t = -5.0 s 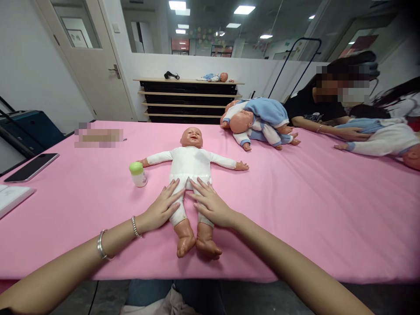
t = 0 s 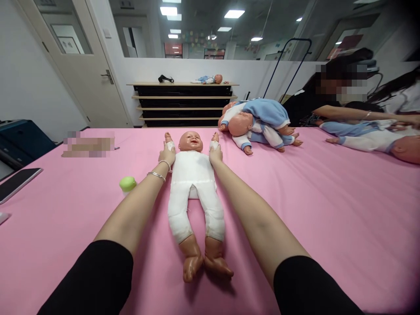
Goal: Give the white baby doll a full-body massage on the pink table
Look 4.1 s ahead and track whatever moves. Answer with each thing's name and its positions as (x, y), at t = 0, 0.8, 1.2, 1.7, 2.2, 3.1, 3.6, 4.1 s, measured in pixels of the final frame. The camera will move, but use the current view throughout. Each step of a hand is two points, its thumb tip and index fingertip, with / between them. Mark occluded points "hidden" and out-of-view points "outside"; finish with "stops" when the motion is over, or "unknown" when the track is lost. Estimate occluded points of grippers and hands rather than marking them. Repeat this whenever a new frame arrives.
left hand: (175, 145)/(164, 143) (173, 149)/(164, 143) (170, 173)/(170, 165) (171, 162)/(167, 156) (177, 148)/(174, 150) (171, 168)/(168, 157) (170, 168)/(168, 160) (176, 149)/(170, 147)

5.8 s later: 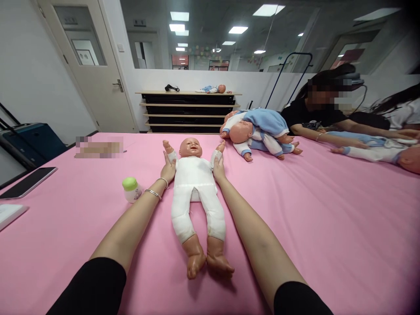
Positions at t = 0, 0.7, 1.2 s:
left hand: (177, 158)/(164, 153) (176, 157)/(168, 152) (172, 174)/(174, 168)
right hand: (216, 156)/(219, 151) (214, 154)/(218, 151) (218, 177)/(214, 172)

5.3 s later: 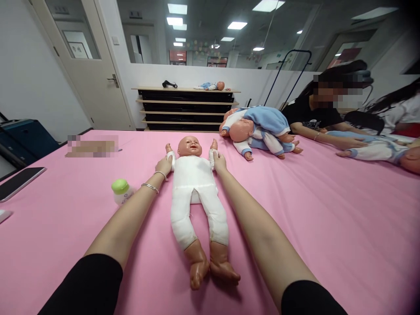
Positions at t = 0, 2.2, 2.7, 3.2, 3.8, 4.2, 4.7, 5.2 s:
right hand: (213, 151)/(212, 153) (218, 181)/(215, 170) (220, 180)/(220, 167) (232, 158)/(240, 154) (200, 162)/(188, 155) (232, 161)/(238, 161) (210, 160)/(204, 150) (208, 159)/(210, 150)

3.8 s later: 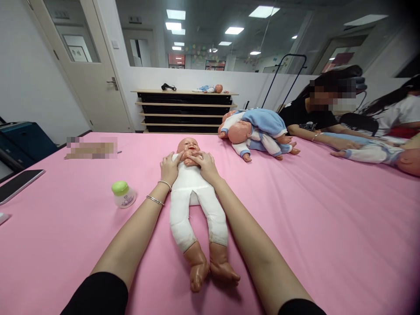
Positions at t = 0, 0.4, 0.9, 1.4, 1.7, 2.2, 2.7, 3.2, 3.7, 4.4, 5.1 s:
left hand: (176, 163)/(182, 152) (164, 160)/(148, 158) (172, 159)/(163, 147) (173, 163)/(170, 149) (159, 162)/(148, 161) (175, 164)/(179, 153) (160, 162)/(149, 159) (174, 164)/(177, 152) (168, 161)/(160, 151) (174, 164)/(180, 154) (165, 161)/(150, 154)
right hand: (199, 163)/(188, 157) (231, 162)/(237, 162) (209, 162)/(203, 152) (207, 160)/(209, 151) (228, 158)/(233, 155) (201, 163)/(194, 158) (227, 160)/(233, 156) (206, 165)/(198, 157) (217, 160)/(223, 152) (203, 165)/(195, 159) (224, 161)/(232, 154)

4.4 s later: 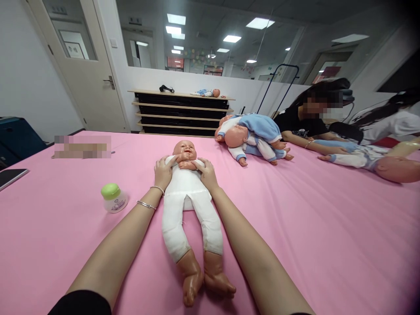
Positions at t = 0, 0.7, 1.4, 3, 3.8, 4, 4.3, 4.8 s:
left hand: (168, 167)/(176, 156) (159, 162)/(144, 155) (161, 164)/(151, 153) (161, 163)/(150, 152) (165, 165)/(163, 152) (156, 164)/(142, 157) (158, 163)/(145, 155) (164, 163)/(157, 150)
right hand: (199, 168)/(191, 162) (219, 165)/(228, 158) (214, 164)/(217, 158) (211, 165)/(213, 155) (208, 165)/(208, 156) (223, 166)/(228, 164) (222, 161)/(228, 160) (209, 164)/(208, 155)

